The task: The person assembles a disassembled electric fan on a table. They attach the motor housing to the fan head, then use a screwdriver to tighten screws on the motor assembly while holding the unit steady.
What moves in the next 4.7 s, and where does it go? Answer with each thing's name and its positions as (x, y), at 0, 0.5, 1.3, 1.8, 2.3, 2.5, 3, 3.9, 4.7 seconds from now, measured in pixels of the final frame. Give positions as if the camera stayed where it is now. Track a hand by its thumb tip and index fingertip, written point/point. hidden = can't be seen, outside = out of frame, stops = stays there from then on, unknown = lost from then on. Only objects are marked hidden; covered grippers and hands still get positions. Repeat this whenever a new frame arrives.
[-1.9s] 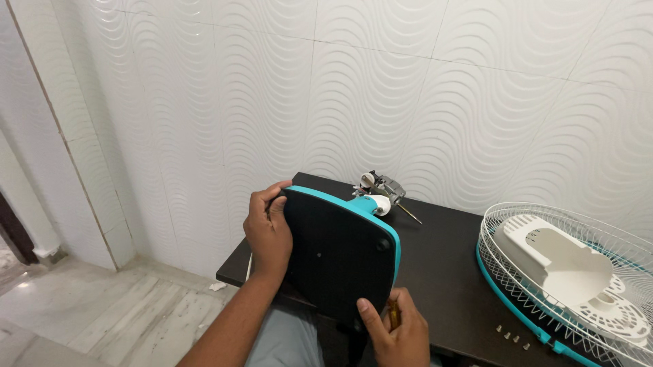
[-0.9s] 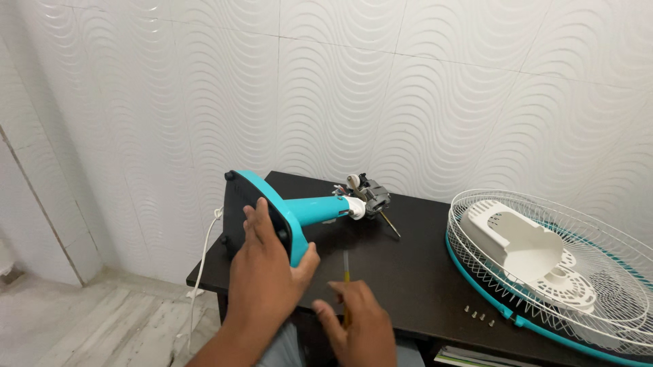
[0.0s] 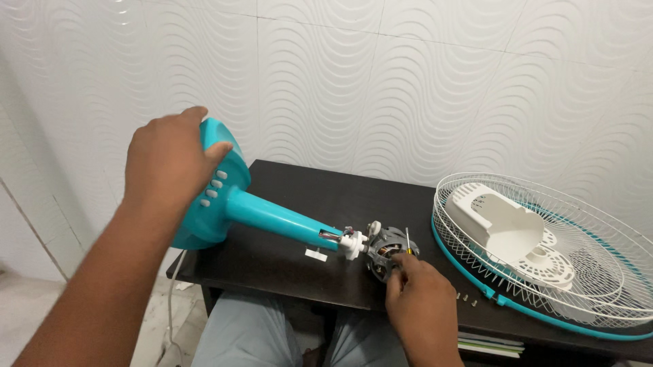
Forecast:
teal fan stand with motor: (250, 209) (235, 221) (235, 215) (236, 214) (233, 218) (237, 215) (233, 215) (228, 215) (232, 218)
yellow-handled screwdriver: (410, 252) (398, 255) (573, 308) (605, 298) outside (561, 273) (421, 213) (433, 220) hidden
round white slotted motor cover: (546, 267) (546, 267) (546, 267) (574, 256) outside (588, 230) (383, 253) (385, 248) (390, 254)
left hand: (229, 150)/(198, 111) (368, 307)/(369, 243) (351, 285)/(352, 239) (353, 284)/(355, 239) (352, 286)/(353, 241) (353, 284)/(355, 240) (348, 278)/(344, 250) (335, 272)/(318, 250) (334, 276)/(316, 252)
right hand: (397, 273)/(398, 261) (386, 278)/(386, 276) (554, 274)/(588, 295) (577, 251)/(593, 252) outside (565, 224)/(553, 212) (407, 227)/(403, 222) (411, 233)/(413, 234) (384, 307)/(414, 231)

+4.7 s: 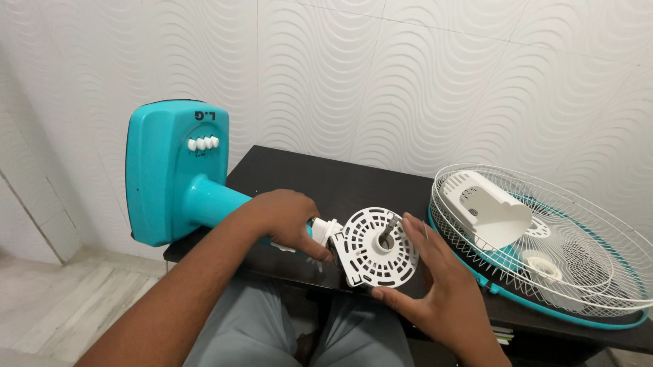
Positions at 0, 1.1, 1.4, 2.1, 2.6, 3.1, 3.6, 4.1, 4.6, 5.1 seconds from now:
teal fan stand with motor: (216, 204) (215, 194) (212, 199) (218, 198) (219, 202) (222, 196) (213, 202) (205, 216) (218, 192) (214, 190)
yellow-handled screwdriver: hidden (415, 257) (414, 254) (416, 253) (417, 253) (423, 231) (405, 212) (397, 235) (390, 208) (394, 218)
round white slotted motor cover: (377, 248) (375, 255) (372, 260) (376, 256) (372, 261) (375, 245) (368, 237) (365, 264) (354, 229) (351, 229)
left hand: (324, 264)/(306, 238) (326, 257)/(330, 223) (296, 262)/(313, 220) (336, 282)/(354, 213) (329, 259)/(351, 217) (323, 257)/(341, 232) (328, 258)/(330, 245) (332, 276)/(325, 254) (315, 244)/(321, 242) (315, 242)/(316, 232)
right hand: (373, 296)/(407, 219) (350, 283)/(415, 229) (367, 265)/(408, 232) (375, 252)/(412, 227) (357, 271)/(412, 229) (359, 249)/(417, 210) (358, 232)/(391, 207) (352, 260)/(385, 226) (342, 222)/(382, 195) (337, 259)/(384, 206)

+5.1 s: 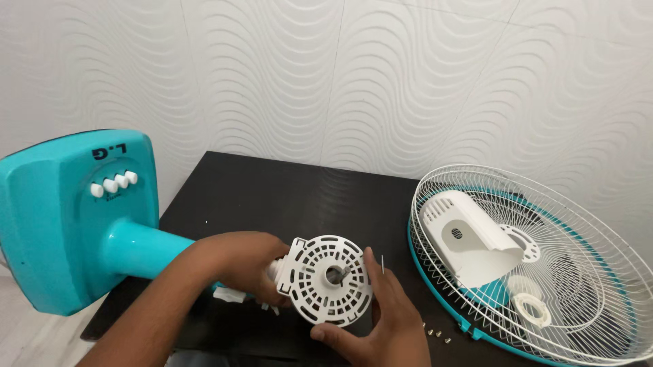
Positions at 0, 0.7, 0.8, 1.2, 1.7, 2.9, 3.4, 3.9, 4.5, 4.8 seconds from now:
yellow-handled screwdriver: (383, 268) (388, 278) (385, 277) (385, 276) (388, 277) (500, 319) (495, 328) (489, 331) (474, 298) (448, 289)
small silver screw: (447, 341) (447, 341) (447, 341) (447, 341) (447, 341) (447, 341) (447, 341) (450, 336) (423, 313) (401, 290)
left hand: (281, 306)/(286, 282) (275, 316)/(294, 269) (275, 319)/(293, 272) (276, 317)/(294, 271) (277, 318)/(289, 275) (280, 315)/(295, 273) (280, 315)/(293, 274) (283, 314)/(289, 278) (282, 315)/(297, 269) (283, 317)/(297, 272)
right hand: (309, 332)/(371, 247) (310, 338)/(373, 255) (309, 339)/(370, 254) (308, 338)/(370, 255) (312, 339)/(373, 256) (460, 325)/(468, 324) (449, 339)/(464, 321) (450, 342)/(456, 334) (427, 319)/(433, 314) (410, 301)/(405, 282)

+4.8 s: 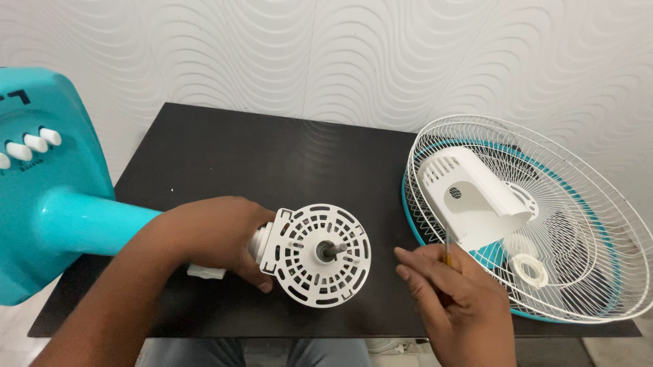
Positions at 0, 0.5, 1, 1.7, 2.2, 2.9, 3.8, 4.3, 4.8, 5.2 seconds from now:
yellow-handled screwdriver: (448, 259) (421, 244) (416, 248) (415, 249) (408, 251) (410, 250) (412, 252) (408, 248) stops
round white slotted motor cover: (319, 255) (324, 257) (328, 258) (330, 260) stops
small silver screw: (398, 261) (354, 262) (346, 260) (347, 262) (342, 264) (345, 262) (346, 263) hidden hidden hidden
right hand: (406, 272)/(401, 252) (368, 269)/(372, 253) (362, 274)/(365, 258) (362, 278)/(365, 258) (360, 277)/(363, 262) (363, 273)/(367, 257) (362, 273)/(371, 257) (359, 271)/(374, 257) (361, 271)/(375, 261) (358, 272)/(371, 255)

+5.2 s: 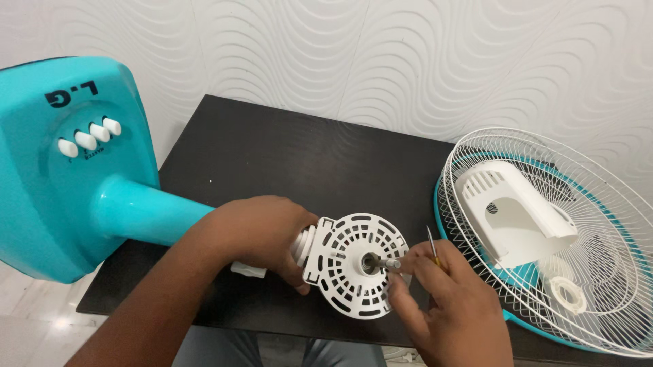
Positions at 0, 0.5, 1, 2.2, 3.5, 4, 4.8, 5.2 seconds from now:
yellow-handled screwdriver: (437, 260) (436, 253) (433, 247) (427, 247) (462, 255) (455, 281) (467, 257) (434, 265)
right hand: (388, 278)/(401, 262) (393, 278)/(407, 267) (395, 276)/(407, 260) (384, 280)/(399, 262) (455, 284)/(461, 221) (457, 293)/(477, 255) (483, 257)/(515, 208) (435, 270)/(463, 221)

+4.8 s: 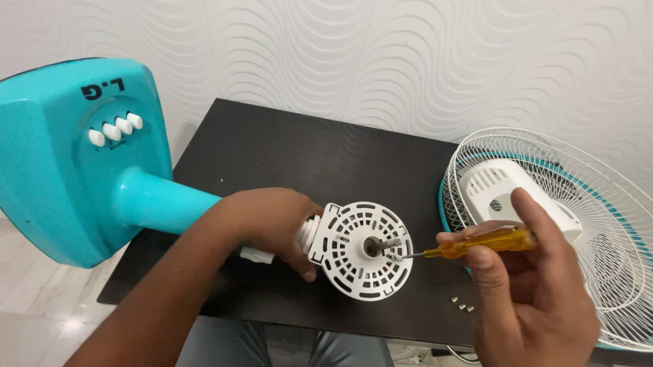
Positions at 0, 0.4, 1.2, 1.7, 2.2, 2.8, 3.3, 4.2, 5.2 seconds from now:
yellow-handled screwdriver: (469, 246) (438, 252) (432, 249) (423, 249) (429, 247) (420, 246) (416, 234) (413, 229) (412, 279)
small silver screw: (394, 257) (393, 258) (393, 258) (393, 257) (392, 258) (392, 258) (392, 256) (389, 258) (381, 253)
left hand: (304, 282)/(317, 237) (306, 285)/(317, 236) (302, 284)/(315, 237) (306, 283)/(315, 240) (300, 282)/(313, 240) (301, 281)/(311, 240) (303, 283)/(315, 239) (308, 265)/(357, 201) (295, 268)/(324, 226)
right hand: (484, 245)/(515, 199) (438, 258)/(465, 210) (420, 253)/(457, 213) (422, 258)/(444, 217) (433, 247)/(452, 196) (408, 246)/(424, 208) (416, 247)/(430, 199) (415, 233)/(431, 201) (381, 265)/(392, 257)

